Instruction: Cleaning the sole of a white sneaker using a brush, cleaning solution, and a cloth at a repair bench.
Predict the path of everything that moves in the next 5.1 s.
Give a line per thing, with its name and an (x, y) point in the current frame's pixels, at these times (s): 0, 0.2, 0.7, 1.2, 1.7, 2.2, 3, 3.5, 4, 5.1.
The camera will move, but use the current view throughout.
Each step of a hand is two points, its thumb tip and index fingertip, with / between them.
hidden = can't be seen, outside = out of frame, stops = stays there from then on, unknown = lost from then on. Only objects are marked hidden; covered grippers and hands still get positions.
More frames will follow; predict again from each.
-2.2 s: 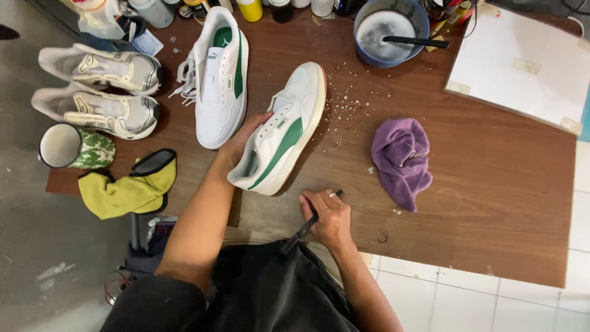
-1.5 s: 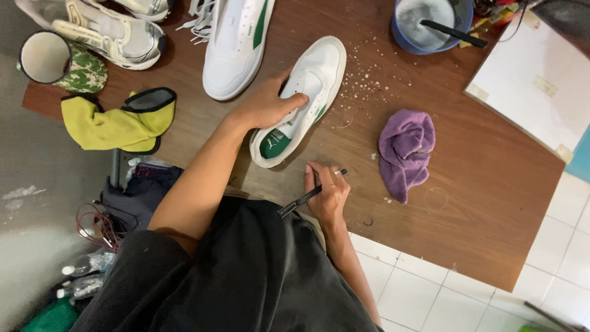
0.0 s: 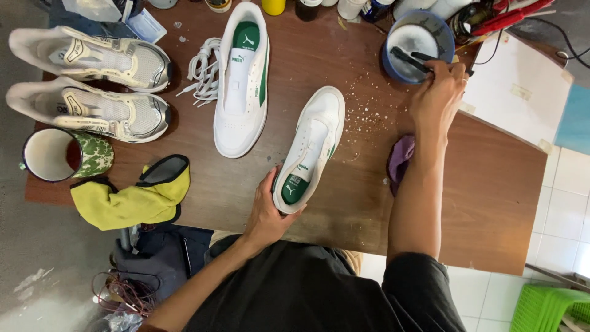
white sneaker with green stripe: (310, 149) (311, 150) (305, 158) (306, 184) (310, 184) (317, 183) (322, 177) (325, 177) (328, 176) (324, 173)
black toothbrush-style brush: (430, 69) (433, 72) (481, 83) (395, 148) (398, 155) (383, 164) (410, 155) (384, 170) (407, 158) (376, 173)
left hand: (304, 209)/(274, 169) (309, 210)/(275, 168) (300, 212)/(259, 175) (289, 218)/(242, 180) (304, 221)/(248, 186) (312, 222)/(260, 194) (311, 222)/(268, 194) (316, 223)/(274, 198) (318, 221)/(276, 198) (317, 216)/(270, 194)
right hand: (438, 82)/(428, 65) (437, 84)/(425, 66) (476, 77)/(480, 54) (392, 141)/(393, 145) (373, 147)/(388, 156) (366, 152)/(380, 161) (386, 147)/(399, 160) (367, 160)/(379, 169) (374, 157)/(391, 163) (352, 170)/(370, 176)

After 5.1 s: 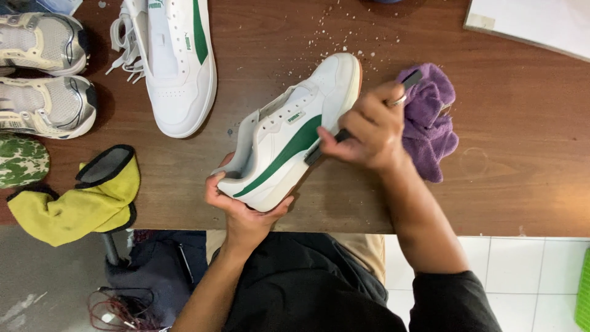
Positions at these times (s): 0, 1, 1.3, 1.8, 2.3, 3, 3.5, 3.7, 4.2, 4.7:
black toothbrush-style brush: (363, 120) (359, 119) (362, 119) (379, 106) (386, 106) (396, 98) (362, 117) (390, 100) (401, 97) (366, 119)
right hand: (330, 122)/(357, 127) (322, 123)/(350, 129) (325, 123)/(353, 126) (335, 116)/(364, 120) (336, 109)/(366, 117) (344, 100)/(373, 110) (323, 119)/(350, 126) (342, 106)/(370, 113) (356, 95)/(377, 106) (328, 117)/(353, 125)

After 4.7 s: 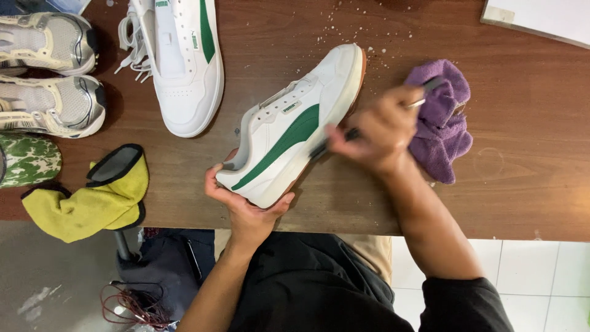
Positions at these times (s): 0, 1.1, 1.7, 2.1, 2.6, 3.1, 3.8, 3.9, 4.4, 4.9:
black toothbrush-style brush: (375, 120) (376, 118) (402, 104) (400, 105) (356, 129) (396, 101) (380, 108) (409, 95) (368, 123) (396, 99)
left hand: (295, 193)/(220, 164) (293, 193)/(218, 164) (296, 193)/(220, 165) (298, 194)/(221, 165) (301, 193)/(222, 167) (303, 197)/(231, 171) (294, 197)/(224, 169) (293, 196)/(224, 168) (295, 193)/(219, 165) (291, 197)/(219, 166)
right hand: (336, 118)/(362, 126) (334, 117)/(363, 126) (347, 104)/(375, 115) (348, 102)/(376, 115) (321, 128)/(348, 135) (342, 110)/(374, 118) (336, 108)/(362, 117) (363, 91)/(380, 106) (334, 115)/(358, 122) (355, 100)/(376, 110)

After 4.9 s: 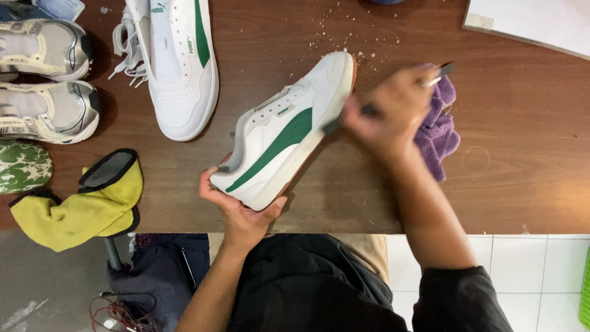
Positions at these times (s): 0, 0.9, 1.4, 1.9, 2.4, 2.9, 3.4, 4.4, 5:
black toothbrush-style brush: (387, 101) (364, 124) (402, 82) (385, 97) (389, 94) (396, 93) (358, 120) (342, 133) (394, 102)
right hand: (348, 102)/(369, 111) (333, 116)/(354, 126) (370, 74)/(390, 97) (362, 77)/(379, 102) (351, 91)/(372, 106) (351, 90)/(375, 108) (323, 117)/(344, 132) (308, 127)/(334, 142) (348, 92)/(373, 115)

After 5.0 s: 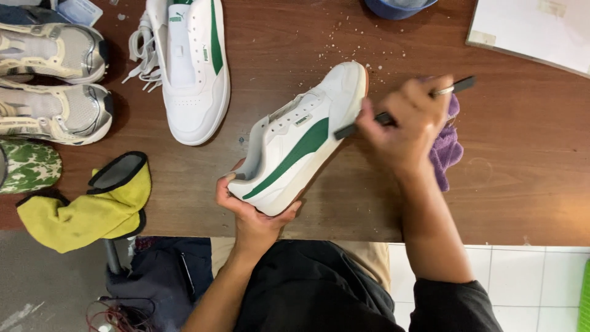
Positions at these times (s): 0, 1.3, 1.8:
black toothbrush-style brush: (404, 110) (357, 139) (381, 124)
right hand: (358, 100)/(383, 122) (323, 132)/(347, 146) (340, 117)/(361, 136)

